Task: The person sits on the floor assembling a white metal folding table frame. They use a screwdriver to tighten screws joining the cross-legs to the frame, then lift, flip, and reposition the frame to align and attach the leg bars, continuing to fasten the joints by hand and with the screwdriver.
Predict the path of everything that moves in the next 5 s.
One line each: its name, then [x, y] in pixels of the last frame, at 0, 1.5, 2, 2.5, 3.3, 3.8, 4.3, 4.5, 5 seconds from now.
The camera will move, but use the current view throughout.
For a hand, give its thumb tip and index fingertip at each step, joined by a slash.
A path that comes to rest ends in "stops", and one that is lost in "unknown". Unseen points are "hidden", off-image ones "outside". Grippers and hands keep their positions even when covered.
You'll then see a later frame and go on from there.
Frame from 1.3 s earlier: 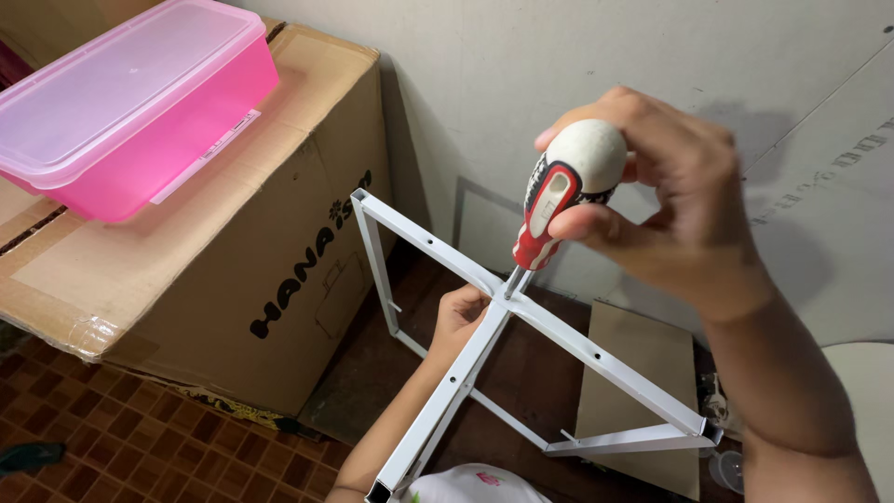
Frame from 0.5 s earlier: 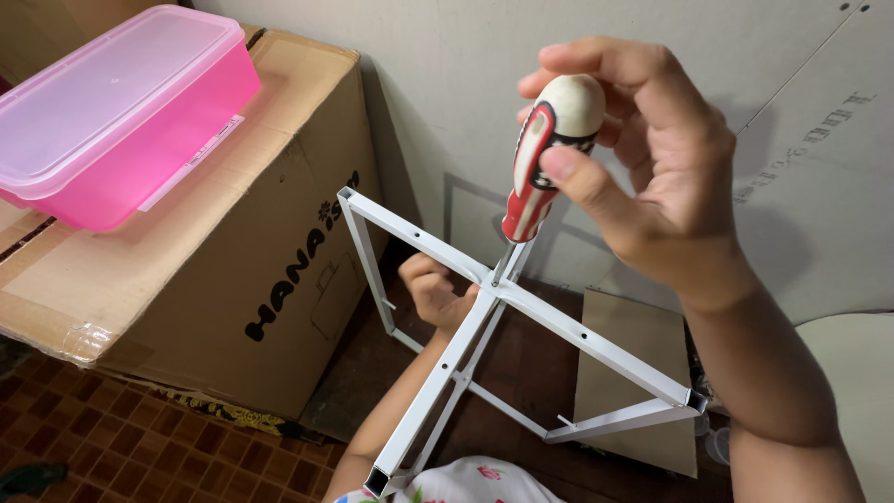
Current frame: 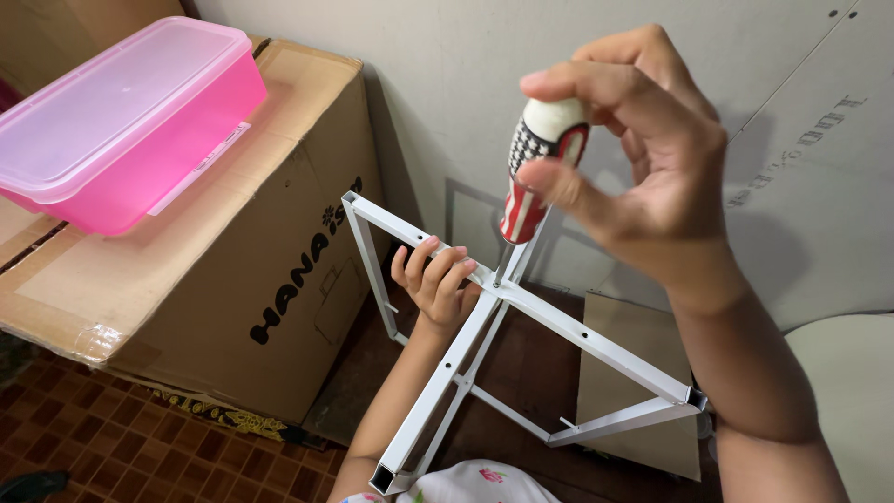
stars-and-stripes screwdriver: [532, 182] [538, 178] [609, 140] [525, 271] [503, 273] [502, 277] [496, 278] [609, 277] [505, 275]
left hand: [478, 272]/[469, 264] [478, 276]/[464, 263] [477, 274]/[463, 265] [488, 287]/[460, 289] [498, 297]/[500, 292] stops
right hand: [533, 159]/[534, 80] [533, 157]/[535, 80] [661, 81]/[642, 51] [488, 293]/[515, 284] [511, 288]/[533, 288] [509, 293]/[507, 284] [506, 291]/[497, 282] [502, 292]/[492, 288] [508, 285]/[501, 281]

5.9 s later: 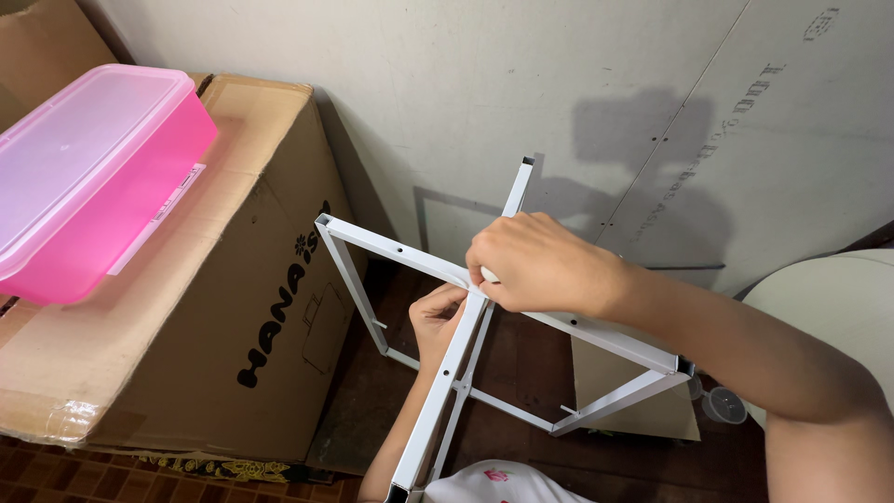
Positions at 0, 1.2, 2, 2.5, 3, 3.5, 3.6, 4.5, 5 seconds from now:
stars-and-stripes screwdriver: [490, 274] [487, 273] [597, 263] [479, 276] [584, 252] [605, 250] [597, 245] [483, 297] [494, 270]
left hand: [483, 297]/[484, 292] [477, 296]/[478, 296] [478, 298]/[481, 297] [479, 299]/[480, 298] [478, 300]/[481, 298] [480, 302]/[481, 301] [480, 302]/[481, 300] [441, 316]/[444, 313] [437, 284]/[443, 284]
right hand: [490, 282]/[485, 279] [481, 285]/[488, 275] [486, 287]/[499, 280] [484, 288]/[491, 280] [493, 293]/[483, 296] [492, 290]/[496, 284] [495, 289]/[485, 285] [480, 304]/[485, 295] [490, 281]/[482, 284]

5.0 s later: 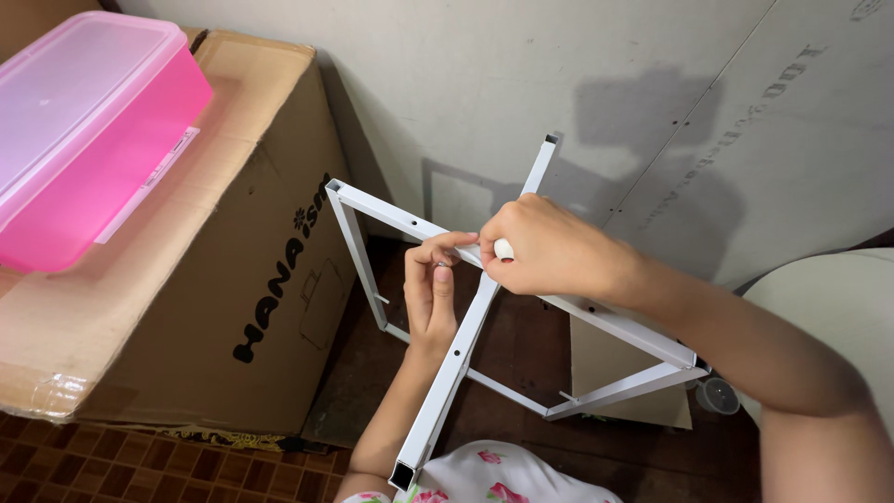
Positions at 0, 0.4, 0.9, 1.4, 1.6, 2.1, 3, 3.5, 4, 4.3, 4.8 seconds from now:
stars-and-stripes screwdriver: [504, 250] [534, 240] [722, 293] [728, 415] [733, 427] [784, 485] [730, 437] [726, 464] [675, 453] [693, 467] [693, 453]
small clear plastic cup with hinged lid: [717, 395] [717, 395] [717, 395] [717, 395] [717, 395] [717, 395] [695, 390] [684, 382] [621, 368] stops
left hand: [444, 262]/[449, 262] [446, 261]/[450, 261] [326, 354]/[337, 352] [349, 477]/[347, 457] outside outside/[703, 501] [616, 445]/[612, 440] [616, 453]/[612, 448] [622, 459]/[617, 453] [646, 395]/[642, 393] [628, 411]/[626, 404]
right hand: [500, 262]/[491, 264] [527, 251]/[510, 245] [678, 277]/[673, 265] [699, 345]/[692, 334] [697, 357]/[694, 348] [749, 413]/[751, 407] [711, 423]/[715, 414] [701, 411]/[705, 406] [646, 403]/[648, 384] [663, 412]/[664, 409] [663, 404]/[664, 399]

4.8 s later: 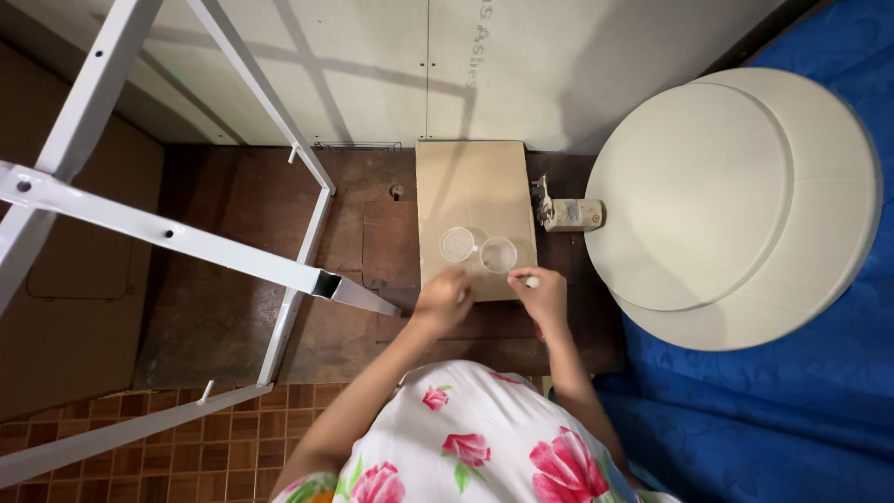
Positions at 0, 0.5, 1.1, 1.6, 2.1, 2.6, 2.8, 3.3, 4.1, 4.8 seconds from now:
stars-and-stripes screwdriver: [538, 319] [517, 268] [507, 291] [430, 309] [383, 325] [395, 307] [372, 251] [262, 245] [251, 243] [243, 257]
white metal table frame: [77, 204] [77, 204] [77, 204] [77, 204] [101, 133] [148, 124] [227, 115] [283, 125] [302, 128] [310, 125]
left hand: [472, 292]/[471, 285] [402, 346]/[408, 333] [186, 409]/[143, 432] [20, 462]/outside outside outside [222, 357]/[202, 350] [318, 304]/[290, 269] [327, 311]/[298, 269] [330, 308]/[302, 268]
right hand: [511, 278]/[513, 273] [505, 264]/[500, 256] [497, 294]/[493, 271] [402, 313]/[401, 272] [354, 320]/[357, 304] [398, 274]/[390, 249] [383, 217]/[388, 207] [268, 237]/[268, 228] [254, 238]/[248, 231] [252, 266]/[245, 264]

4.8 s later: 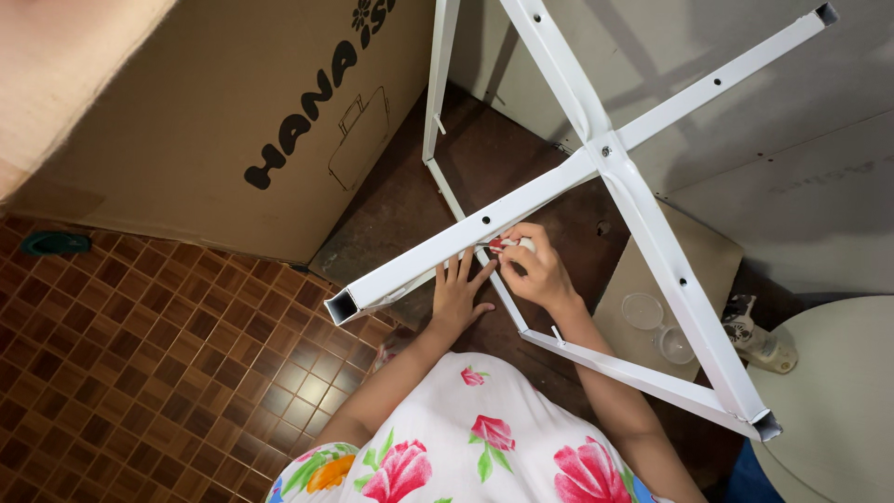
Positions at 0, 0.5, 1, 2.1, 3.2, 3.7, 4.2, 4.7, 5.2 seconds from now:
stars-and-stripes screwdriver: [506, 245] [502, 233] [503, 230] [496, 233] [498, 236] [502, 228] [497, 230] [492, 232] [500, 222]
white metal table frame: [605, 154] [605, 146] [613, 140] [604, 125] [601, 123] [600, 127] [602, 125] [600, 135] [589, 113]
left hand: [494, 308]/[494, 260] [493, 308]/[494, 260] [495, 306]/[496, 257] [496, 305]/[497, 255] [492, 239]/[498, 226] [488, 235]/[489, 220] [485, 232]/[480, 213] [488, 237]/[483, 224] [474, 263]/[468, 211]
right hand: [504, 255]/[509, 254] [489, 238]/[499, 216] [500, 226]/[508, 222] [514, 241]/[515, 224] [508, 255]/[484, 232] [504, 241]/[513, 216] [492, 235]/[494, 232] [501, 229]/[492, 226] [510, 225]/[488, 211]

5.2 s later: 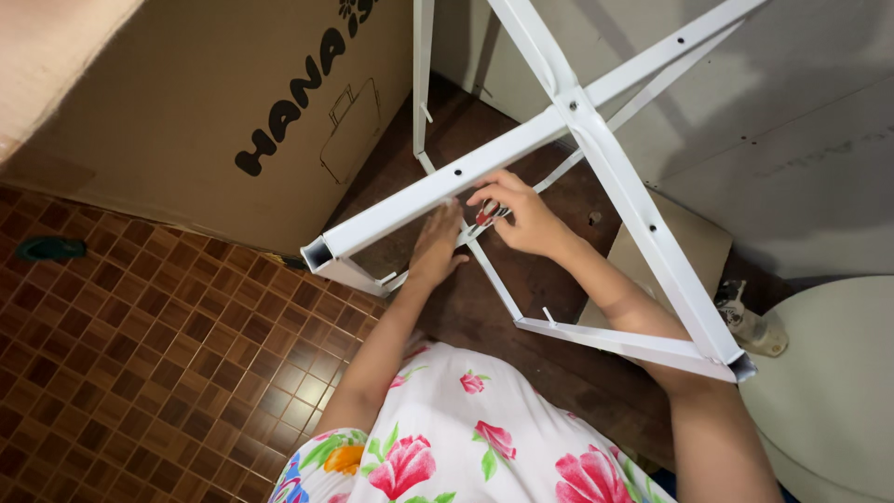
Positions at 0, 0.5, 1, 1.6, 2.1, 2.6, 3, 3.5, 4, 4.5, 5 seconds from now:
white metal table frame: [573, 109] [573, 108] [576, 141] [574, 123] [589, 116] [573, 122] [576, 129] [578, 127] [573, 131] [563, 136] [576, 144]
left hand: [465, 259]/[458, 208] [452, 237]/[462, 208] [449, 238]/[457, 210] [448, 239]/[455, 212] [452, 238]/[458, 213] [450, 240]/[457, 215] [450, 241]/[456, 214] [449, 243]/[456, 213] [460, 263]/[461, 244] [465, 245]/[468, 238] [467, 247]/[470, 239]
right hand: [496, 216]/[474, 203] [489, 203]/[496, 192] [484, 215]/[494, 195] [491, 213]/[493, 184] [503, 214]/[500, 190] [496, 215]/[497, 191] [500, 207]/[498, 187] [503, 209]/[500, 187] [492, 217]/[498, 196] stops

